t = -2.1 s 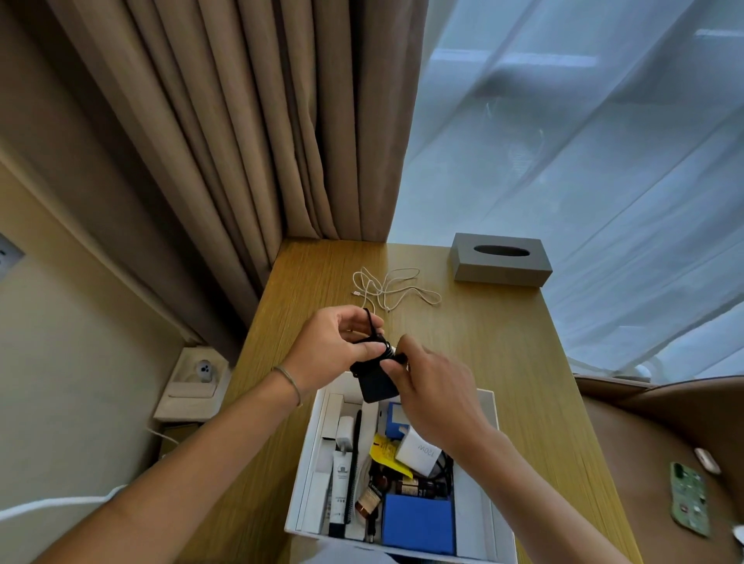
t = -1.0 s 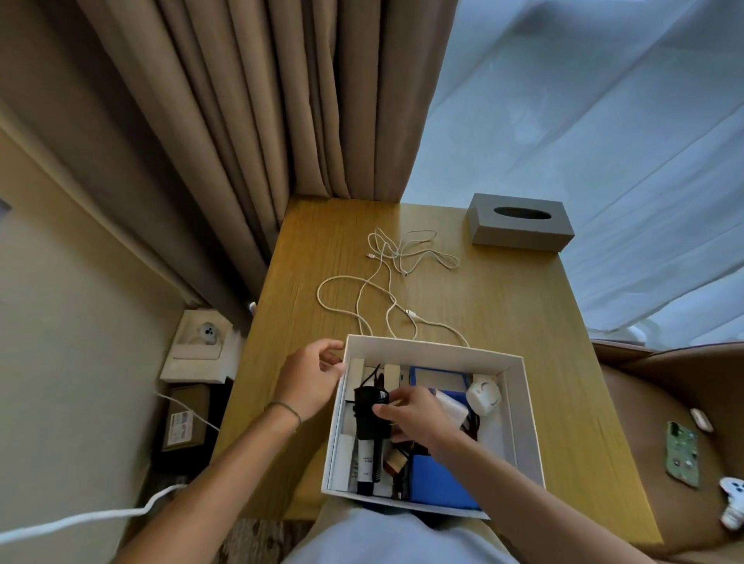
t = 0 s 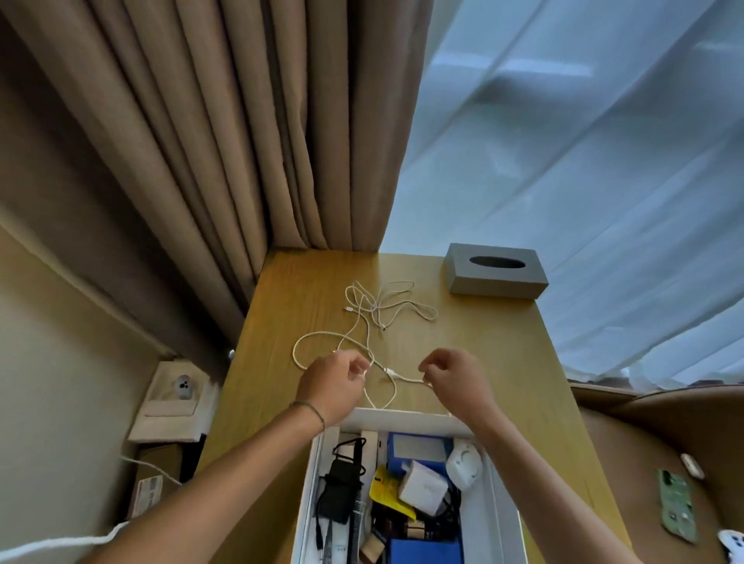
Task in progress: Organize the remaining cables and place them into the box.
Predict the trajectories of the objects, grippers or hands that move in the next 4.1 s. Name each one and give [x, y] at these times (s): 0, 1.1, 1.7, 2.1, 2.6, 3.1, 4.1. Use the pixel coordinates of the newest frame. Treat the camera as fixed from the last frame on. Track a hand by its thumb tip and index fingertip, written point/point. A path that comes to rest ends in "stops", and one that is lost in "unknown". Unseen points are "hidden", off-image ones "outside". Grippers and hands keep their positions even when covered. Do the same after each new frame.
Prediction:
short white charging cable: [389, 372] [388, 339] [330, 338] [378, 337] [364, 294] [334, 345] [360, 369]
left hand: [359, 372]/[370, 367] [405, 319]/[406, 329] [303, 262]/[329, 265] [424, 380]/[393, 324] [350, 294]/[377, 302] [315, 280]/[338, 301] [378, 367]/[398, 375]
right hand: [426, 365]/[415, 367] [386, 348]/[388, 297] [378, 377]/[383, 399] [406, 350]/[409, 365] [393, 326]/[389, 352] [343, 398]/[326, 401] [391, 364]/[384, 386]

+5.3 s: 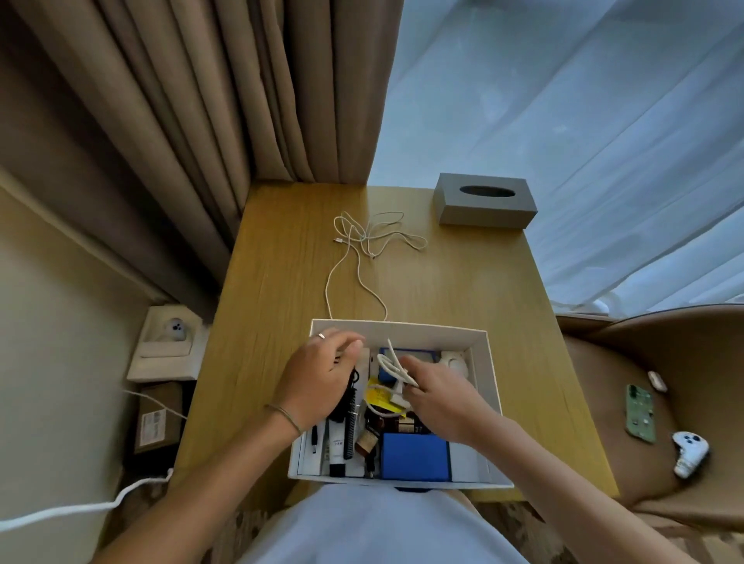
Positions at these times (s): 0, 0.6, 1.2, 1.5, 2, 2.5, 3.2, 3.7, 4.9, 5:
short white charging cable: [395, 370] [408, 422] [423, 429] [419, 407] stops
long white charging cable: [367, 238] [367, 238] [367, 238] [367, 238] [367, 238] [367, 238] [381, 234] [377, 230] [353, 245] [351, 270]
left hand: [356, 340]/[365, 338] [324, 366]/[331, 337] [330, 366]/[334, 330] [330, 310]/[336, 293] [362, 308]/[364, 317] [358, 330]/[350, 325] [397, 246]/[396, 257] [373, 117]/[398, 136] [340, 179]/[375, 213] [331, 175]/[357, 212]
right hand: [403, 383]/[392, 378] [411, 409]/[434, 421] [433, 374]/[475, 398] [425, 305]/[426, 315] [403, 278]/[397, 284] [411, 289]/[395, 288] [410, 244]/[405, 221] [395, 217]/[375, 247] [368, 245]/[359, 279] [358, 273]/[365, 306]

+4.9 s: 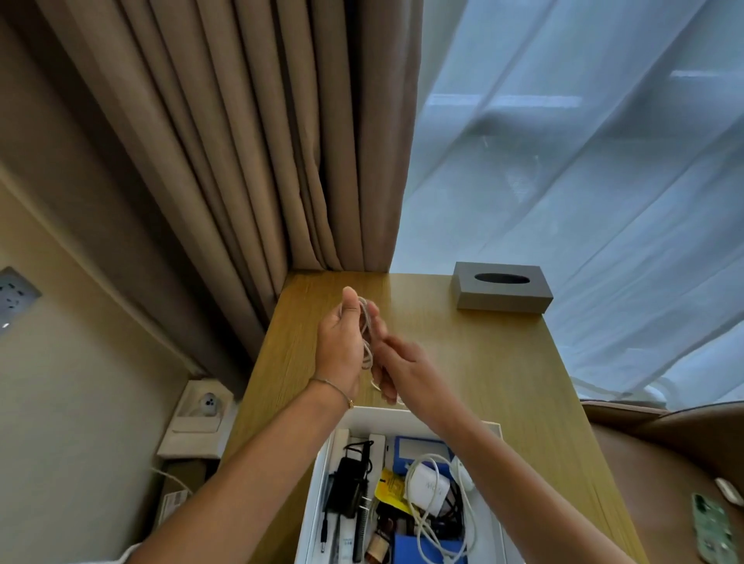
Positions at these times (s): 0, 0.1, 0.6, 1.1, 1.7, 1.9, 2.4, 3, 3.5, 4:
long white charging cable: [366, 335] [364, 358] [394, 345] [359, 330] [386, 345] [360, 325] [396, 361] [330, 311] [379, 368] [357, 355]
left hand: [349, 288]/[379, 314] [342, 286]/[363, 314] [420, 342]/[405, 364] [349, 265]/[370, 301] [389, 308]/[407, 340] [339, 278]/[379, 297] [389, 315]/[411, 377] [298, 273]/[336, 279] [368, 318]/[401, 380] [347, 317]/[384, 337]
right hand: [373, 342]/[365, 371] [364, 366]/[370, 397] [404, 312]/[404, 328] [351, 393]/[352, 427] [422, 306]/[417, 320] [385, 363]/[379, 384] [398, 321]/[400, 334] [360, 425]/[362, 440] [396, 310]/[404, 334] [374, 392]/[379, 417]

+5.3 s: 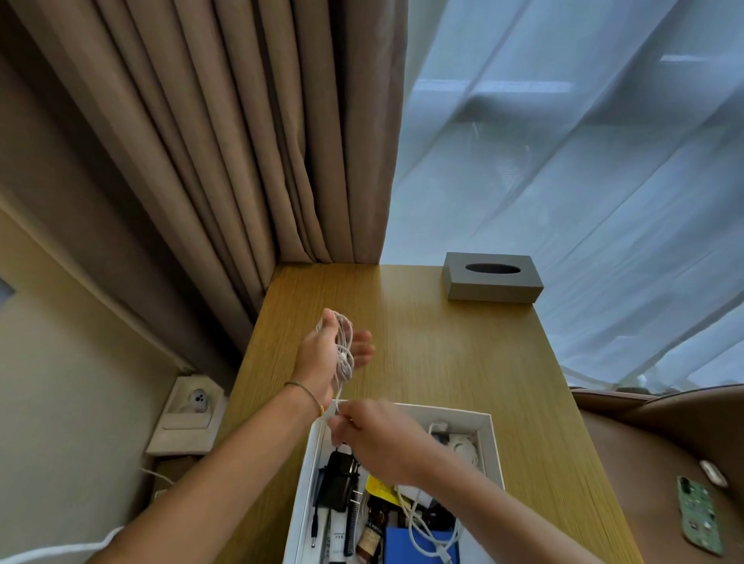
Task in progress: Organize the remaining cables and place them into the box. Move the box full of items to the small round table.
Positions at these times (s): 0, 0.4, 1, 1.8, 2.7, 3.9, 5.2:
black power adapter with cord: [336, 480] [336, 480] [336, 480] [336, 480] [336, 480] [336, 480] [440, 501]
short white charging cable: [428, 526] [428, 526] [428, 526] [428, 526] [428, 526] [428, 526] outside
long white charging cable: [344, 351] [377, 391] [345, 349] [394, 467] [400, 461] [370, 491] [449, 544]
white cardboard box of items: [398, 491] [398, 491] [398, 491] [398, 491] [398, 491] [408, 495] outside
left hand: [331, 311]/[356, 330] [385, 344]/[396, 399] [330, 304]/[350, 337] [397, 440]/[394, 458] [400, 467]/[399, 445] [322, 458]/[305, 481] [412, 452]/[386, 479]
right hand: [330, 412]/[337, 440] [384, 337]/[390, 356] [343, 405]/[349, 437] [402, 473]/[406, 469] [448, 416]/[452, 423] [480, 471]/[511, 509] outside

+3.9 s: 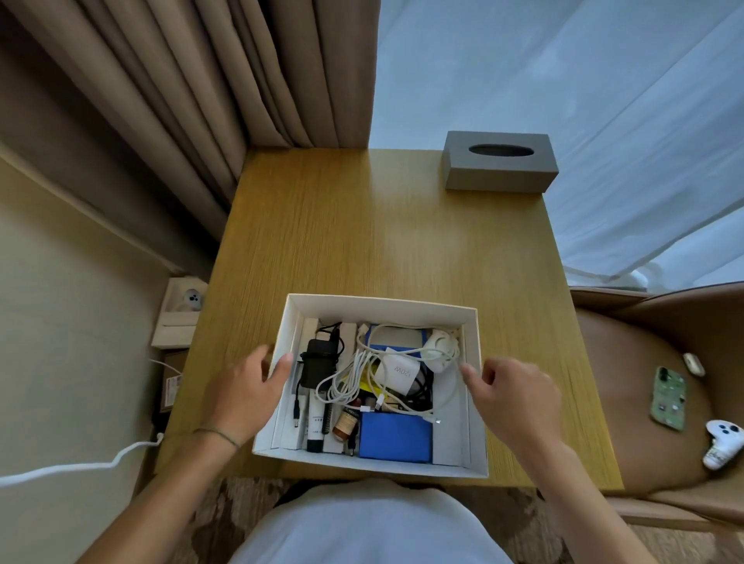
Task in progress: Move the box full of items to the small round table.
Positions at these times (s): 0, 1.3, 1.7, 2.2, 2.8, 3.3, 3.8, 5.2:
black power adapter with cord: [319, 363] [409, 392] outside hidden hidden hidden hidden hidden
short white charging cable: [405, 395] [455, 502] outside outside hidden hidden hidden hidden
long white charging cable: [345, 380] [420, 428] outside outside hidden hidden hidden hidden
white cardboard box of items: [374, 386] [430, 515] outside hidden hidden hidden hidden hidden
left hand: [293, 350]/[279, 371] [388, 345]/[358, 370] outside outside unknown
right hand: [460, 362]/[487, 397] outside outside unknown

